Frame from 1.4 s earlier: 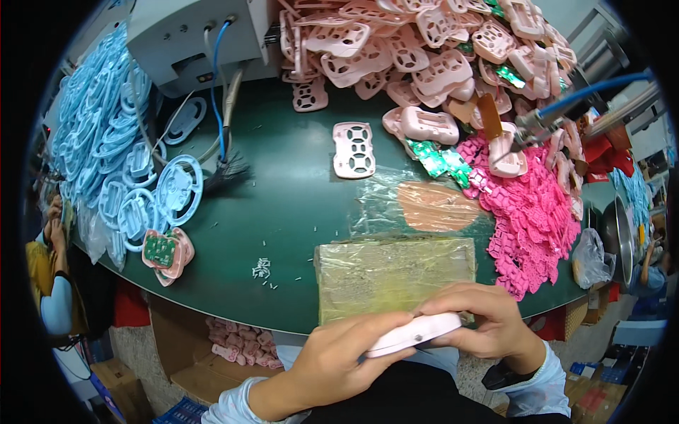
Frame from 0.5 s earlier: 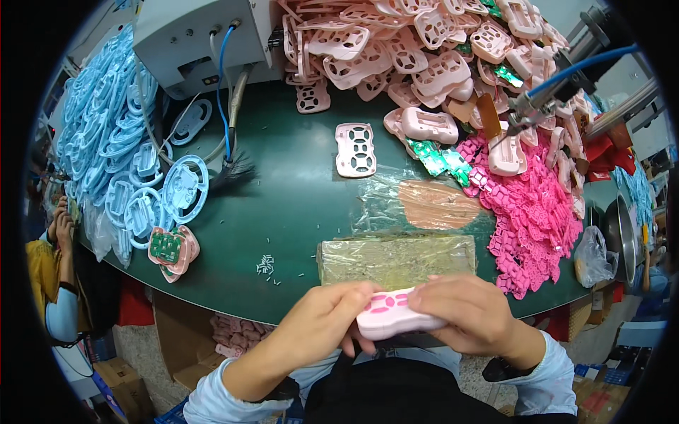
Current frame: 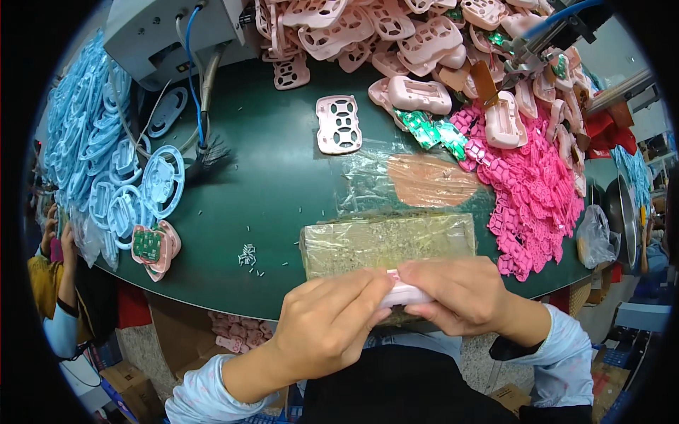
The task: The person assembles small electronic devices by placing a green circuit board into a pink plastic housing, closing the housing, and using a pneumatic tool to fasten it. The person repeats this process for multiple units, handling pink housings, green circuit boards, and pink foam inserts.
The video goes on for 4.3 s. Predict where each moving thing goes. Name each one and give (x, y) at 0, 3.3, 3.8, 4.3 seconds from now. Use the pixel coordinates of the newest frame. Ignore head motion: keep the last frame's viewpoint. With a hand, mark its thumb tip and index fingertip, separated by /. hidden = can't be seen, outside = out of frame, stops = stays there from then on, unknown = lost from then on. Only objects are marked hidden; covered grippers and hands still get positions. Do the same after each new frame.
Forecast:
assembled pink toy controller: (401, 291) (391, 274) (374, 275) (386, 276)
pneumatic screwdriver with blue hose: (557, 34) hidden hidden (543, 272)
left hand: (383, 312)/(387, 279) (403, 307)/(402, 254) (371, 277)/(368, 243) (388, 307)/(384, 254)

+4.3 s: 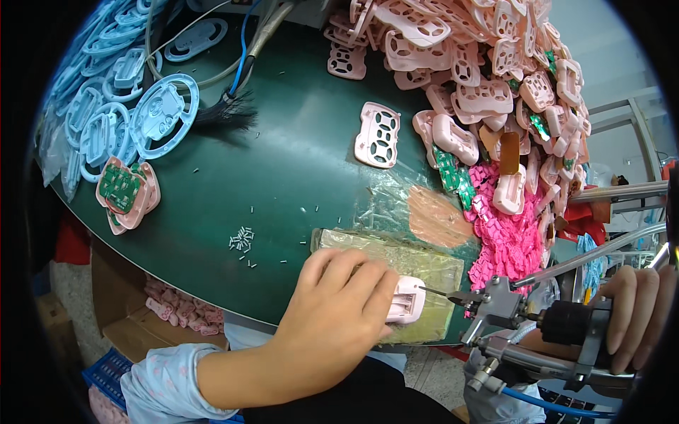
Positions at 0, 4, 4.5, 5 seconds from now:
assembled pink toy controller: (386, 298) (422, 334) (406, 346) hidden
pneumatic screwdriver with blue hose: (562, 322) (601, 150) stops
left hand: (377, 326)/(393, 278) (399, 399)/(419, 310) (390, 393)/(404, 319) (245, 406)/(257, 362)

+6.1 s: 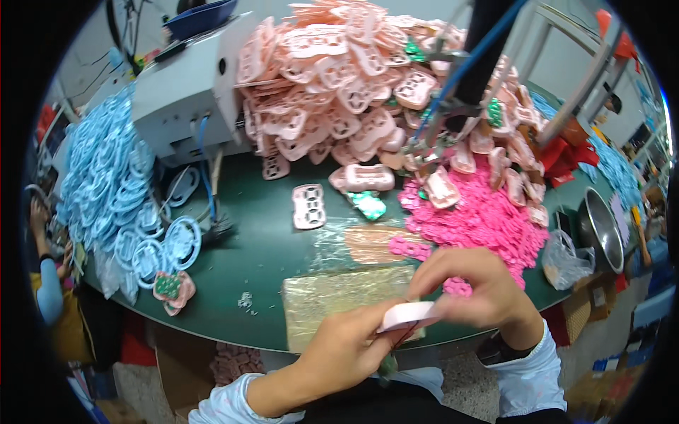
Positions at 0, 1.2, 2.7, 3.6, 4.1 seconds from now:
pink back housing: (412, 316) (381, 291) (357, 328) (347, 323) (349, 323)
green circuit board with brown back: (388, 360) hidden (367, 311) (370, 365) (366, 350)
left hand: (397, 336)/(406, 301) (378, 310)/(367, 305) (343, 330)/(336, 318) (343, 361)/(355, 355) (337, 347)/(347, 340)
right hand: (425, 309)/(411, 292) (367, 301)/(354, 274) (381, 330)/(369, 305) (380, 334)/(376, 327) (379, 330)/(377, 320)

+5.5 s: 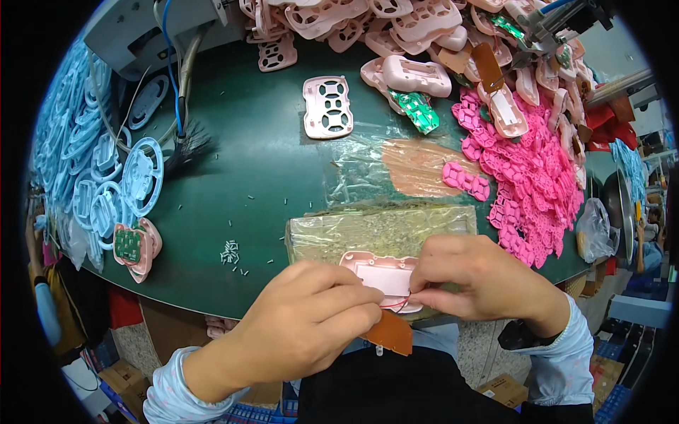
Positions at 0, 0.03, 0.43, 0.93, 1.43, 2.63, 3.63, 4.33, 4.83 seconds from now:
green circuit board with brown back: (384, 331) (386, 331) (385, 315) (388, 319) (395, 338) (390, 280) stops
left hand: (343, 317)/(376, 306) (344, 318)/(377, 307) (345, 295)/(372, 287) (348, 312)/(370, 307) (370, 337)/(388, 325) (367, 304)/(391, 260) (355, 271)/(366, 258) (357, 270)/(369, 259) (357, 270)/(372, 261)
right hand: (420, 301)/(425, 289) (420, 302)/(424, 290) (417, 299)/(422, 287) (416, 301)/(424, 289) (431, 311)/(418, 305) (408, 302)/(411, 282) (399, 311)/(401, 291) (393, 308)/(403, 296) (413, 296)/(414, 284)

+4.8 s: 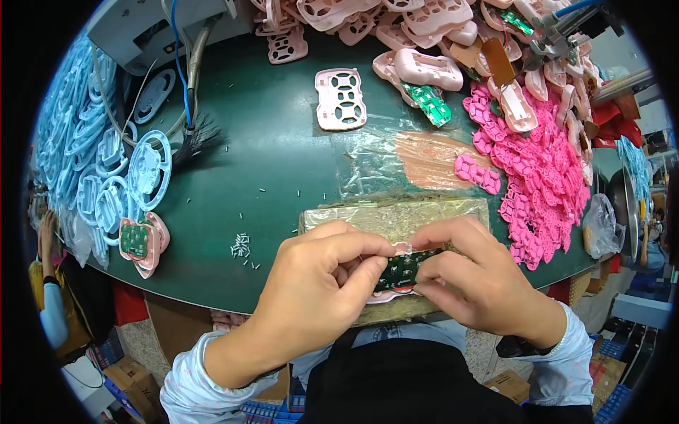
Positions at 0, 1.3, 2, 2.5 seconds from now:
left hand: (372, 262)/(386, 253) (389, 308)/(400, 282) (381, 306)/(396, 290) (381, 305)/(401, 288)
right hand: (427, 288)/(429, 276) (423, 296)/(424, 273) (470, 283)/(463, 259) (439, 298)/(433, 280)

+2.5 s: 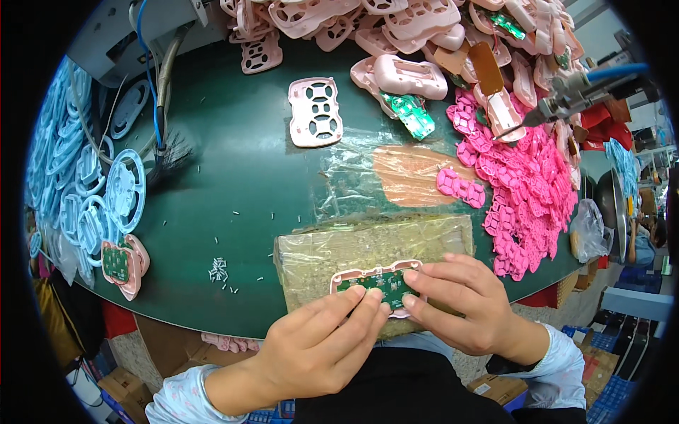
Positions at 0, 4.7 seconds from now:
pneumatic screwdriver with blue hose: (589, 90) (508, 416)
left hand: (361, 326)/(381, 310) (414, 334)/(408, 299)

